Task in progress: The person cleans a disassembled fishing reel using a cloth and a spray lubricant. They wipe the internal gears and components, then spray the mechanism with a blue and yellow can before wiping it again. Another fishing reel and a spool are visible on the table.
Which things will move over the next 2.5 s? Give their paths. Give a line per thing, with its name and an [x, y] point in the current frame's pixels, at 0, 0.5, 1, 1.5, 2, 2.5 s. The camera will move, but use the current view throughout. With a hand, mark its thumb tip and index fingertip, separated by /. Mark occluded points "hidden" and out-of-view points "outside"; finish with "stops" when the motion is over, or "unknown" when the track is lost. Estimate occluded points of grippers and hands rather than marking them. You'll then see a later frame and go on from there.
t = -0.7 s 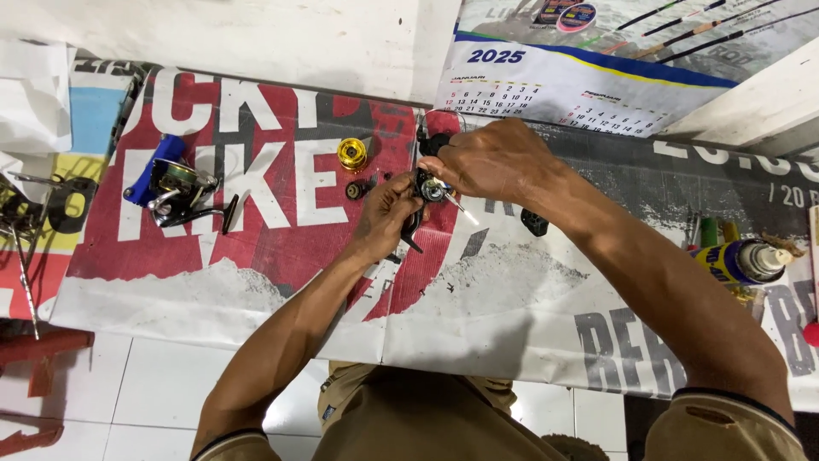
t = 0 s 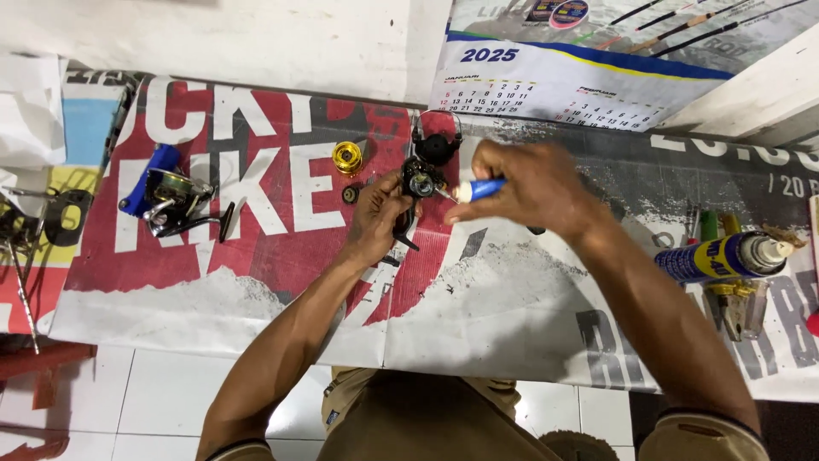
small blue and white lubricant tube: [479, 191] [461, 225] [446, 221] [439, 240] [446, 238] [449, 236]
right hand: [456, 214]/[486, 185] [440, 232]/[434, 182] [432, 229]/[420, 184] [436, 237]/[418, 196] [442, 233]/[424, 190] [442, 228]/[423, 194]

